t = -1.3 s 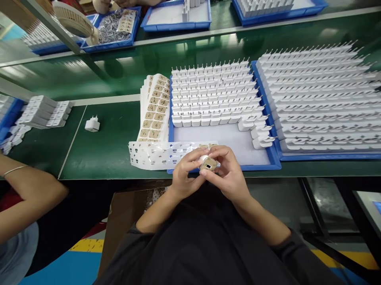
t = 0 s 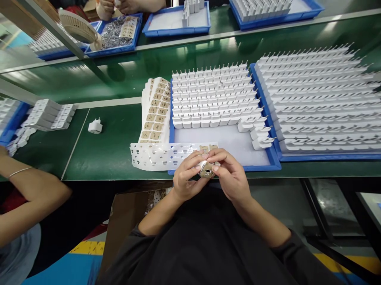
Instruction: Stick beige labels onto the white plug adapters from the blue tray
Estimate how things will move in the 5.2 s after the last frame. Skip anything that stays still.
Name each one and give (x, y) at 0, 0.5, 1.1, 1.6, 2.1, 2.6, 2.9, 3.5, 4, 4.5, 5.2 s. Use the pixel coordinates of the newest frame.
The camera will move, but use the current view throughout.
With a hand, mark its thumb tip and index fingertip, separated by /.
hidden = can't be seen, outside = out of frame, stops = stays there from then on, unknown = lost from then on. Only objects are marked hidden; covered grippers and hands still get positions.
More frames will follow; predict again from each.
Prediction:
white plug adapter: (206, 168) (175, 154) (100, 129) (89, 127) (91, 130) stops
white plug adapter: (262, 143) (262, 143) (262, 143) (262, 143) (262, 143) (262, 143) (262, 143) (251, 143) (241, 142) (208, 156) (206, 158)
beige label: (207, 170) (194, 193) hidden hidden hidden hidden hidden hidden hidden hidden hidden
beige label: (204, 148) (204, 148) (204, 148) (204, 148) (204, 148) (205, 146) (206, 145) (230, 178) (237, 175) (211, 164) (209, 158)
left hand: (213, 175)/(205, 172) (185, 161)/(171, 144) (109, 130)/(102, 126) (100, 126)/(92, 123) (197, 150)/(196, 142) (203, 143)/(203, 146) (204, 143)/(202, 147) (260, 146)/(277, 145) (238, 147)/(244, 139) (208, 163)/(205, 150) (208, 164)/(206, 151)
right hand: (212, 164)/(209, 162) (197, 187)/(194, 191) (159, 214)/(151, 215) (198, 161)/(190, 159) (208, 154)/(200, 150) (208, 145)/(202, 142) (210, 145)/(206, 147) (236, 175)/(236, 176) (245, 174)/(245, 175) (218, 159)/(219, 158) (215, 152)/(217, 153)

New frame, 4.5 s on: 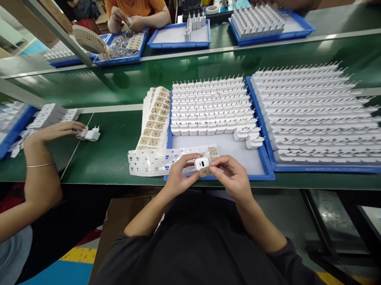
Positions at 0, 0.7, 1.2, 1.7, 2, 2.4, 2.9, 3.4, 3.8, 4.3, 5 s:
white plug adapter: (202, 164) (199, 166) (199, 166) (198, 165) (197, 166) (196, 165) (197, 162) (193, 164) (195, 167) (193, 167) (163, 154)
beige label: (205, 172) (202, 166) (202, 166) (200, 165) (200, 166) (199, 165) (197, 162) (194, 166) (196, 171) (195, 170) (177, 193)
left hand: (202, 171)/(200, 158) (202, 171)/(200, 159) (202, 172)/(200, 159) (201, 171)/(199, 159) (200, 170)/(199, 159) (198, 169)/(198, 159) (198, 168)/(193, 160) (197, 167)/(189, 164) (197, 168)/(193, 170) (197, 169)/(191, 170) (173, 159)/(160, 148)
right hand: (211, 167)/(212, 167) (208, 160)/(210, 161) (208, 161)/(209, 161) (205, 162)/(208, 161) (203, 161)/(207, 160) (202, 160)/(205, 160) (194, 167)/(198, 156) (198, 164)/(195, 157) (198, 165)/(199, 162) (199, 165)/(197, 163) (180, 192)/(177, 195)

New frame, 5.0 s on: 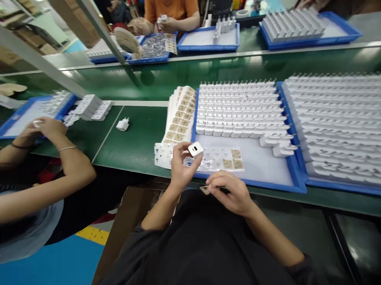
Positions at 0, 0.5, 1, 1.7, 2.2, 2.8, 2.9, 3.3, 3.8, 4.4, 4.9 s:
white plug adapter: (195, 150) (131, 128) (125, 126) (131, 126) stops
white plug adapter: (283, 151) (283, 151) (283, 151) (283, 151) (283, 151) (283, 151) (283, 151) (264, 153) (237, 154) (230, 163) (230, 163)
beige label: (236, 154) (236, 154) (236, 154) (237, 155) (238, 155) (250, 167) (253, 169) (263, 179) (254, 175) (236, 163) (236, 163)
left hand: (200, 157)/(190, 144) (136, 130)/(129, 127) (132, 121)/(128, 125) (228, 157)/(228, 147) (234, 157)/(236, 149) (234, 154)/(236, 148) (241, 152)/(244, 147) (290, 156)/(301, 163) (239, 161)/(238, 149) (230, 169)/(229, 156) (231, 169)/(232, 156)
right hand: (208, 189)/(206, 192) (175, 205)/(166, 204) (224, 192)/(216, 190) (238, 158)/(232, 151) (240, 158)/(233, 155) (256, 167)/(253, 168) (265, 170)/(263, 172) (269, 180)/(269, 182) (263, 173)/(262, 174) (243, 159)/(245, 158) (243, 159)/(246, 158)

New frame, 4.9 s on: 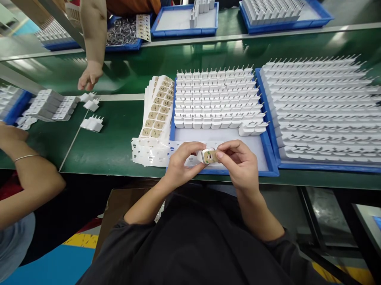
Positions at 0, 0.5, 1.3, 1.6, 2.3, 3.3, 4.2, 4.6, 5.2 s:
white plug adapter: (206, 156) (206, 156) (204, 157) (203, 156) (200, 156) (198, 159) (163, 147) (105, 126) (98, 126)
beige label: (210, 156) (210, 157) (207, 157) (205, 156) (201, 156) (199, 161) (178, 197) hidden hidden
left hand: (207, 161)/(206, 149) (207, 162)/(206, 149) (203, 160)/(205, 150) (202, 160)/(203, 149) (202, 160)/(193, 153) (200, 160)/(196, 161) (173, 153)/(161, 143) (113, 130)/(104, 125) (154, 129)/(153, 125)
right hand: (216, 151)/(219, 150) (216, 152)/(220, 151) (210, 152)/(215, 150) (208, 150)/(212, 149) (197, 155)/(200, 150) (202, 156)/(201, 154) (181, 190)/(178, 192) (164, 200)/(155, 198) (208, 159)/(203, 158)

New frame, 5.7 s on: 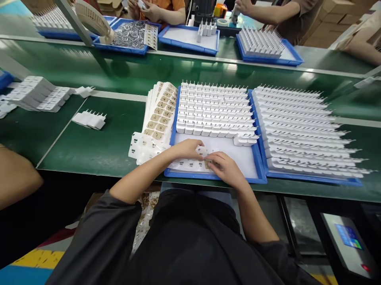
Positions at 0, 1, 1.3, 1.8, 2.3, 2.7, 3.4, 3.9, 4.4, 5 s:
white plug adapter: (240, 141) (240, 141) (237, 143) (232, 146) (203, 153) (201, 156) (202, 158) stops
beige label: (208, 165) (225, 163) (227, 164) (227, 168) (205, 167) (203, 169) (210, 163) (204, 158) stops
left hand: (201, 159)/(203, 149) (229, 145)/(239, 135) (244, 143)/(248, 140) (226, 153)/(233, 142) (205, 160)/(201, 148) (204, 164)/(198, 153) stops
right hand: (209, 163)/(204, 160) (233, 163)/(230, 164) (233, 165)/(232, 167) (234, 166)/(233, 167) (211, 165)/(211, 166) (209, 166)/(210, 166) (214, 160)/(215, 159) (209, 157)/(210, 155) stops

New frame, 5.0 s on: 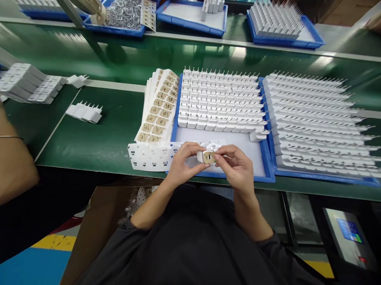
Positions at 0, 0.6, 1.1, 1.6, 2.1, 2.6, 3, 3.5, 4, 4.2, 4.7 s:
white plug adapter: (205, 158) (205, 158) (205, 158) (205, 157) (205, 156) (204, 156) (204, 154) (203, 156) (203, 156) (202, 153) (131, 122)
left hand: (209, 165)/(205, 150) (209, 165)/(206, 151) (209, 164)/(206, 151) (209, 164)/(206, 151) (207, 163)/(202, 151) (205, 163)/(199, 155) (204, 161)/(198, 156) (205, 162)/(199, 158) (207, 165)/(199, 156) (205, 161)/(197, 150) (134, 126)/(125, 113)
right hand: (215, 155)/(215, 154) (215, 154)/(215, 154) (213, 153)/(215, 153) (212, 152)/(214, 153) (209, 155)/(212, 148) (207, 152)/(208, 151) (201, 158)/(206, 150) (205, 153)/(207, 152) (208, 153)/(206, 152) (208, 163)/(206, 165) (157, 198)/(149, 198)

